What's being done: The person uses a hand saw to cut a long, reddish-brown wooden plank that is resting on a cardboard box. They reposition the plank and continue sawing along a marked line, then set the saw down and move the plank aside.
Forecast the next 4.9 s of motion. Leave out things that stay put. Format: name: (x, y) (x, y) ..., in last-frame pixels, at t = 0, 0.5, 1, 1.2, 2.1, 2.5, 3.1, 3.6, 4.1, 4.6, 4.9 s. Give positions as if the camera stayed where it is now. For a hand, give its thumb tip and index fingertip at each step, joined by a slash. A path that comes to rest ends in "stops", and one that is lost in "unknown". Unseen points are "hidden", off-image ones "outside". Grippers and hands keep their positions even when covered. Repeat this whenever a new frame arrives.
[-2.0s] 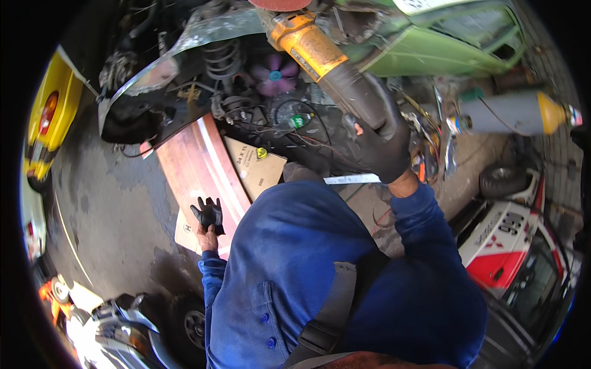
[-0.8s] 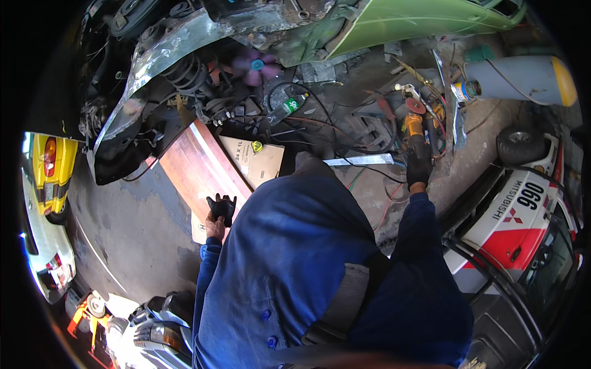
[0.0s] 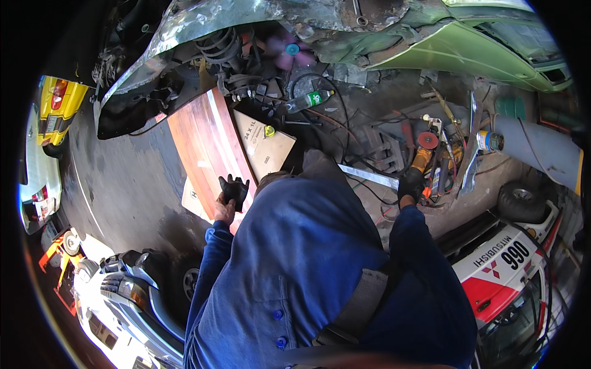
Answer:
plastic Sprite bottle: (308, 100) (308, 100) (308, 100) (306, 102) (331, 123) (341, 153) (296, 126) outside outside outside outside
black work glove: (234, 191) (254, 181) (292, 170) (282, 173) (288, 167) (263, 194) (253, 233) (191, 195) (288, 238) (286, 226) (266, 214)
left hand: (232, 199)/(231, 190) (253, 190)/(253, 182) (289, 184)/(288, 176) (283, 183)/(283, 177) (286, 175)/(286, 169) (263, 203)/(262, 197) (249, 232)/(250, 227) (198, 209)/(193, 203) (286, 241)/(281, 236) (290, 232)/(285, 228) (270, 223)/(266, 220)
right hand: (402, 176)/(414, 175) (356, 166)/(363, 146) (313, 124)/(305, 102) (314, 114)/(303, 93) (326, 123)/(325, 118) (335, 148)/(337, 138) (285, 150)/(264, 102) outside unknown

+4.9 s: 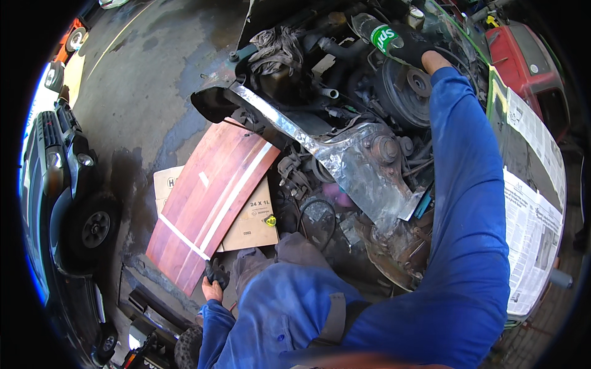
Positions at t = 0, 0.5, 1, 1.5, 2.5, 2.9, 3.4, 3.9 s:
plastic Sprite bottle: (383, 37) (370, 27) (358, 27) stops
black work glove: (217, 273) (212, 267) (221, 280) (216, 259) (204, 256) (203, 274) (196, 261) (195, 264)
left hand: (214, 282)/(212, 276) (211, 276)/(209, 269) (221, 290)/(219, 283) (213, 269)/(211, 262) (207, 273)/(213, 259) (194, 279)/(189, 269) (210, 287)/(203, 274) (171, 265)/(190, 260)
right hand: (391, 49)/(389, 25) (374, 43)/(384, 27) (325, 39)/(336, 22) (303, 47)/(316, 33) (212, 267)/(215, 261) (211, 269)/(212, 267) (210, 259)/(214, 260) (209, 287)/(216, 281)

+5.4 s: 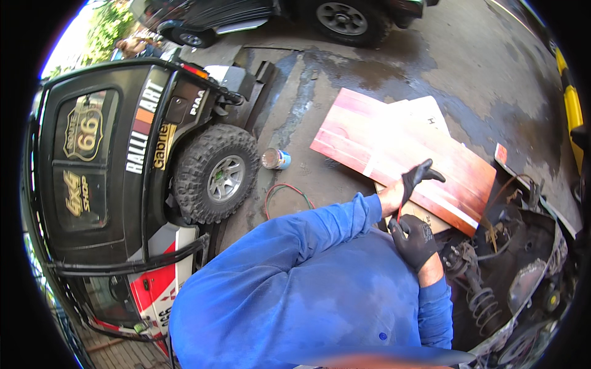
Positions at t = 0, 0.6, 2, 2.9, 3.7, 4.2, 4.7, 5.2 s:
black work glove: (417, 177) (407, 187) hidden hidden hidden hidden hidden hidden
left hand: (429, 166)/(443, 175) (423, 186)/(428, 174) (434, 278)/(434, 287) (472, 281)/(458, 347) (446, 238)/(445, 234) (424, 175)/(424, 171) (412, 174)/(412, 168) (412, 203)/(415, 194)
right hand: (393, 228)/(398, 230) (379, 231)/(386, 234) (434, 228)/(424, 218) (448, 247)/(435, 245) (363, 305)/(359, 302) (290, 317)/(289, 315) (296, 302)/(287, 306) (290, 315)/(286, 315)

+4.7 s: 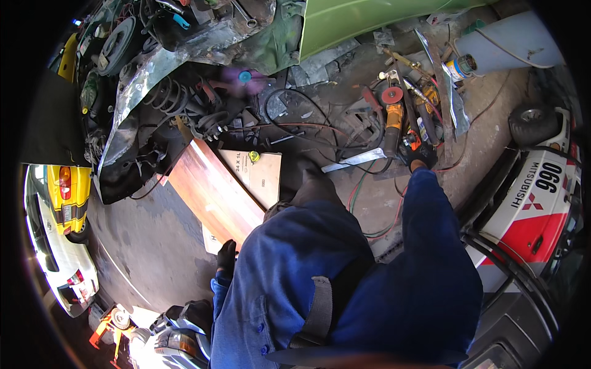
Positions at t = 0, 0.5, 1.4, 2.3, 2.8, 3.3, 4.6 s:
orange-handled hand saw: (411, 125) (420, 114) (299, 146) (173, 268) (169, 276) (159, 250) (178, 242)
left hand: (233, 242)/(233, 240) (236, 230)/(234, 227) (257, 190)/(253, 166) (185, 259)/(190, 254) (184, 269)/(182, 256) (173, 254)/(174, 244) (192, 244)/(197, 241)
right hand: (405, 148)/(419, 146) (420, 139)/(425, 139) (383, 132)/(378, 127) (207, 208)/(209, 195) (207, 222)/(206, 212) (215, 190)/(206, 190) (188, 177)/(197, 174)

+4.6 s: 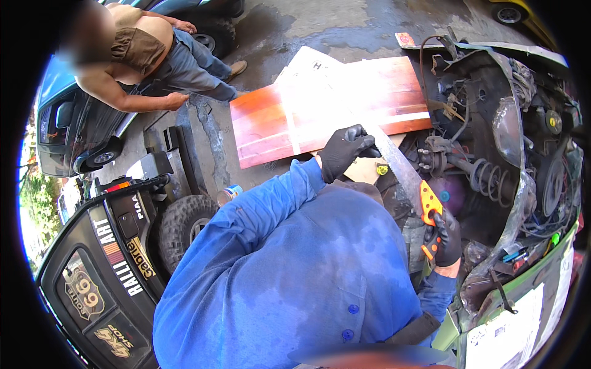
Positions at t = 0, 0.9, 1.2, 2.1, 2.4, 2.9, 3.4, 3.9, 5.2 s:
orange-handled hand saw: (404, 173) (328, 157) (331, 162) (304, 154) (277, 149) (271, 139) (358, 130) (335, 131) (314, 131)
reddish-brown wooden plank: (331, 106) (331, 106) (331, 106) (331, 106) (331, 106) (331, 106) (331, 106) (331, 106) (316, 135)
left hand: (372, 137)/(371, 144) (307, 129)/(314, 135) (306, 139)/(313, 144) (281, 124)/(296, 133) (256, 121)/(269, 123) (253, 118)/(265, 124) (230, 158)/(233, 160) (233, 161)/(230, 162) (245, 174)/(248, 185)
right hand: (438, 214)/(430, 209) (360, 214)/(364, 199) (361, 209)/(362, 195) (332, 204)/(340, 181) (290, 192)/(306, 175) (292, 178)/(305, 163) (371, 170)/(376, 163) (339, 174)/(341, 175) (322, 163)/(324, 163)

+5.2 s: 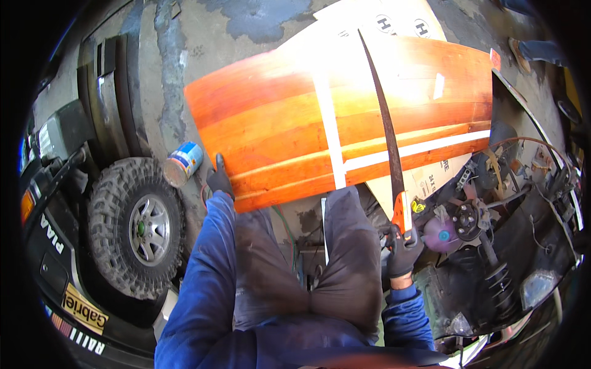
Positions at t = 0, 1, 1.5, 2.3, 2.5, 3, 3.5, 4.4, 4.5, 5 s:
orange-handled hand saw: (392, 152) (383, 164) (370, 174) (383, 155) (379, 153) (379, 148) (392, 151) (356, 148) (344, 144) (336, 117)
reddish-brown wooden plank: (351, 115) (366, 113) (358, 124) (348, 126) (349, 128) (351, 133) (362, 125) (357, 125) stops
left hand: (220, 153)/(219, 163) (242, 151)/(216, 143) (294, 78)/(270, 62) (317, 71)/(303, 59) (321, 65)/(310, 52) (311, 73)/(298, 59) (283, 103)/(274, 102) (274, 85)/(270, 81) (276, 82)/(271, 82) (284, 78)/(281, 80)
right hand: (394, 227)/(394, 226) (383, 234)/(389, 222) (364, 238)/(370, 230) (379, 196)/(389, 185) (371, 191)/(381, 182) (373, 189)/(380, 182) (380, 193)/(381, 188) (364, 212)/(367, 200) (360, 209)/(368, 186) (349, 199)/(360, 176)

